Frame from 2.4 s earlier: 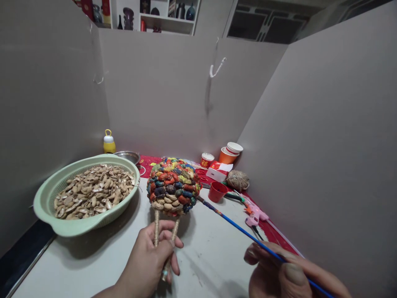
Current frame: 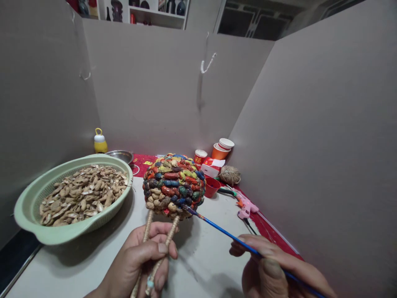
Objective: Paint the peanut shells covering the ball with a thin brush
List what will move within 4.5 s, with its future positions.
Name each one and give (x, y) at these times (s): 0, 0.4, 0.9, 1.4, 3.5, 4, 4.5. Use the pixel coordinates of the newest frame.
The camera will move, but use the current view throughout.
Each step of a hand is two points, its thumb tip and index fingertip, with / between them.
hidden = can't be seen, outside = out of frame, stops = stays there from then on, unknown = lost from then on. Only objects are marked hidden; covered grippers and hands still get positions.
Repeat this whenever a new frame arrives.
painted peanut shell ball with twine handles: (174, 187) (175, 188) (174, 187) (157, 172) (153, 175) (152, 177) (159, 185)
thin blue paintbrush: (242, 243) (239, 244) (247, 245) (282, 235) hidden hidden (223, 193)
left hand: (169, 243)/(174, 233) (172, 243)/(175, 233) (170, 241)/(173, 232) (165, 228)/(163, 218) (163, 223)/(160, 216) (163, 226)/(160, 218) (168, 235)/(166, 226)
right hand: (264, 252)/(265, 255) (261, 253)/(260, 257) (266, 256)/(269, 258) (304, 246)/(304, 250) unknown

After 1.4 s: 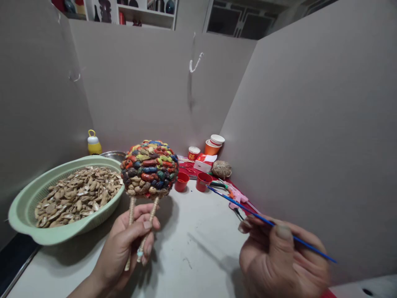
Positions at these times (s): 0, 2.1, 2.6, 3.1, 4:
painted peanut shell ball with twine handles: (150, 170) (146, 172) (145, 175) (152, 181) (153, 181)
thin blue paintbrush: (259, 218) hidden hidden (209, 185) (200, 204)
left hand: (157, 220)/(157, 212) (156, 216)/(154, 211) (156, 219)/(154, 212) (161, 226)/(160, 220) (164, 226)/(162, 220)

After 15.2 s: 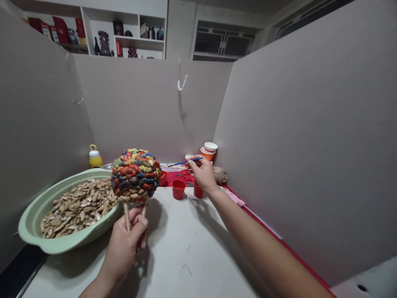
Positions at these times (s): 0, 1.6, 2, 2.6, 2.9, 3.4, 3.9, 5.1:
painted peanut shell ball with twine handles: (136, 176) (138, 182) (143, 185) (147, 191) stops
thin blue paintbrush: (186, 162) (178, 165) (182, 176) (194, 215) (191, 219) (188, 222) (192, 225) (193, 225)
left hand: (150, 215)/(149, 215) (152, 218)/(150, 222) (153, 223)/(151, 226) (156, 233)/(156, 231) (156, 236)/(153, 236) (157, 233)/(156, 234) stops

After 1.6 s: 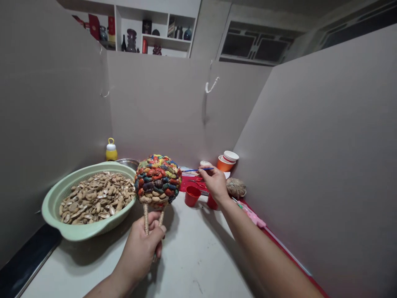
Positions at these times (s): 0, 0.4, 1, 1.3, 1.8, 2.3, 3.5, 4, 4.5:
painted peanut shell ball with twine handles: (158, 182) (162, 186) (167, 193) stops
thin blue paintbrush: (196, 170) (202, 182) (224, 232) (218, 235) (214, 237) (218, 242) (218, 242) (227, 237) (224, 241)
left hand: (170, 224)/(166, 226) (171, 229)/(168, 232) (174, 241)/(173, 238) (174, 244)/(170, 243) (176, 241)/(173, 242) stops

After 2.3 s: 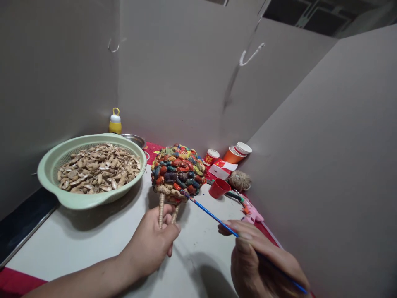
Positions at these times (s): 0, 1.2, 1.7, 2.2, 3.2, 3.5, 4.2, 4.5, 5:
thin blue paintbrush: (236, 234) (232, 233) (248, 232) (245, 236) (240, 237) (242, 235) (224, 230) (216, 233) (218, 234)
right hand: (230, 237)/(236, 242) (227, 237)/(233, 240) (254, 245)/(267, 249) (259, 249)/(261, 254) (241, 242)/(250, 247) (244, 240)/(255, 244) (232, 244)/(230, 243) (230, 249)/(223, 248) (227, 251)/(222, 249)

